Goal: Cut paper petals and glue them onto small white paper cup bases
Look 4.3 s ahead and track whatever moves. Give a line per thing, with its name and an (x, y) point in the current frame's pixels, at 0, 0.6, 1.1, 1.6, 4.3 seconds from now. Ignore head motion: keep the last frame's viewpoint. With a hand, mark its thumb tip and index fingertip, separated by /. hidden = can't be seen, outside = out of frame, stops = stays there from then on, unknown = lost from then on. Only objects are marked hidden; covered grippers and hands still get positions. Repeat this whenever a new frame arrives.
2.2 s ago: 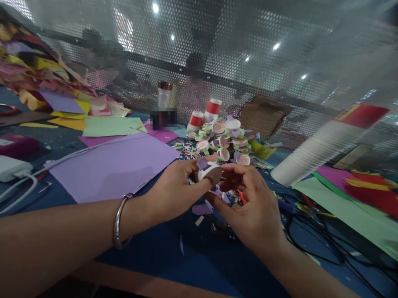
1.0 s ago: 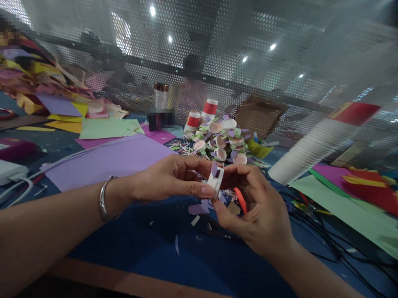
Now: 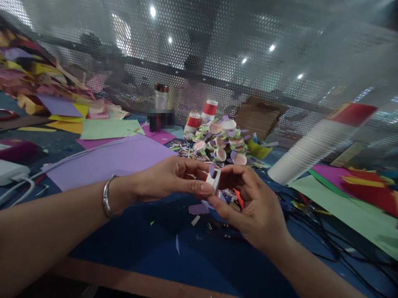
white paper cup base with purple petals: (213, 180) (204, 166) (203, 168) (204, 171) (200, 165)
left hand: (215, 190)/(221, 182) (200, 160)/(208, 167) (213, 170)/(215, 178) (215, 167)/(215, 180) (202, 162)/(200, 169)
right hand: (210, 197)/(219, 176) (209, 189)/(218, 168) (214, 184)/(219, 177) (213, 184)/(219, 180) (205, 233)/(204, 241)

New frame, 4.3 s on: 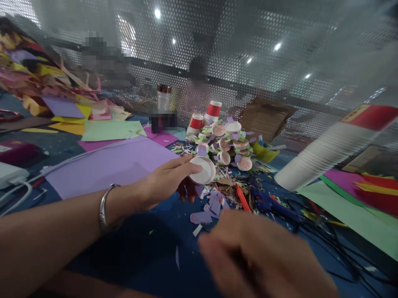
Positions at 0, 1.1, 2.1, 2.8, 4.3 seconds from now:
white paper cup base with purple petals: (202, 171) (199, 194) (174, 193) stops
light green paper sheet: (113, 130) (113, 130) (113, 130) (113, 130) (124, 128)
small brown cardboard piece: hidden hidden (173, 175) (176, 178) (182, 167)
left hand: (204, 167)/(203, 174) (205, 186)/(196, 197) (169, 167)/(167, 170) (173, 182)/(177, 175) (121, 129)/(124, 124)
right hand: (208, 250)/(207, 258) (227, 165)/(226, 176) (252, 176)/(254, 185) (233, 179)/(231, 179) (241, 178)/(236, 184)

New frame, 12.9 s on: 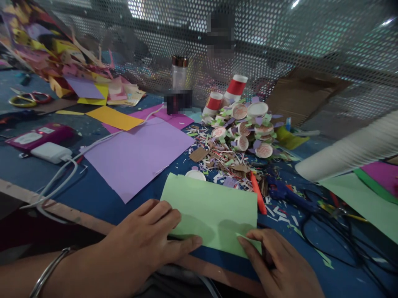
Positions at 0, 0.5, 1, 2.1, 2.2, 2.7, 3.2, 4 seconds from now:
light green paper sheet: (210, 213) (206, 213) (206, 213) (209, 204) (209, 203) (208, 205) stops
left hand: (170, 243)/(204, 239) (207, 268)/(201, 257) (202, 266)/(207, 243) (179, 217)/(176, 228) (176, 214)/(171, 224) (169, 213)/(161, 222) (168, 215)/(158, 219) (152, 215)/(179, 221)
right hand: (244, 242)/(245, 244) (250, 244)/(252, 233) (236, 256)/(230, 240) (245, 248)/(242, 254) (244, 246)/(243, 253) (243, 243)/(245, 255) (241, 243)/(244, 256) (248, 248)/(248, 246)

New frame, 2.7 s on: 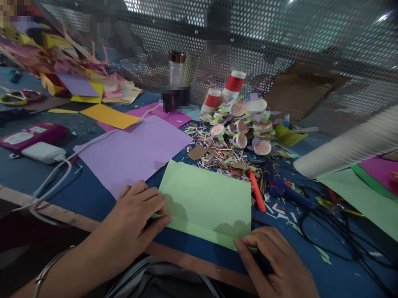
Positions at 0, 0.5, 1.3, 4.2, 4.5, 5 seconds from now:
light green paper sheet: (207, 204) (207, 204) (205, 204) (206, 206) (204, 203) (186, 184)
left hand: (167, 213)/(159, 222) (167, 214)/(156, 219) (150, 215)/(177, 220) (189, 241)/(192, 238) (207, 240)/(204, 238) (197, 207)/(202, 211)
right hand: (242, 241)/(245, 253) (240, 241)/(244, 254) (248, 246)/(247, 244) (276, 252)/(264, 226) (276, 244)/(262, 235) (286, 258)/(277, 248)

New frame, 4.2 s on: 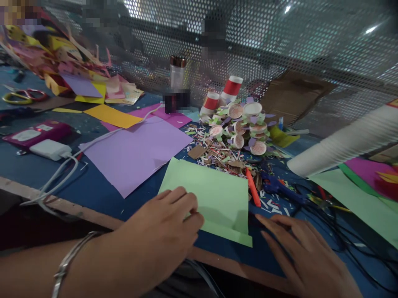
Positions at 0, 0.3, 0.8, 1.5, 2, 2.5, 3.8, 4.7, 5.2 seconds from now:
light green paper sheet: (206, 199) (204, 198) (187, 179) (186, 188) (190, 188) (191, 194) stops
dark-handled knife: hidden hidden (259, 226) (256, 225) (273, 230) (267, 240) (259, 238) (258, 237) (254, 239)
left hand: (190, 232)/(193, 230) (207, 232)/(204, 230) (198, 201)/(202, 205) (242, 209)/(223, 179) (217, 219)/(216, 203) (214, 223)/(210, 225) (216, 240)/(234, 221) unknown
right hand: (270, 241)/(259, 220) (270, 234)/(257, 227) (279, 247)/(271, 239) (276, 248)/(265, 236) (273, 239)/(261, 212) (265, 249)/(251, 227) (262, 244)/(244, 224) (260, 240)/(241, 223) (254, 242)/(239, 223)

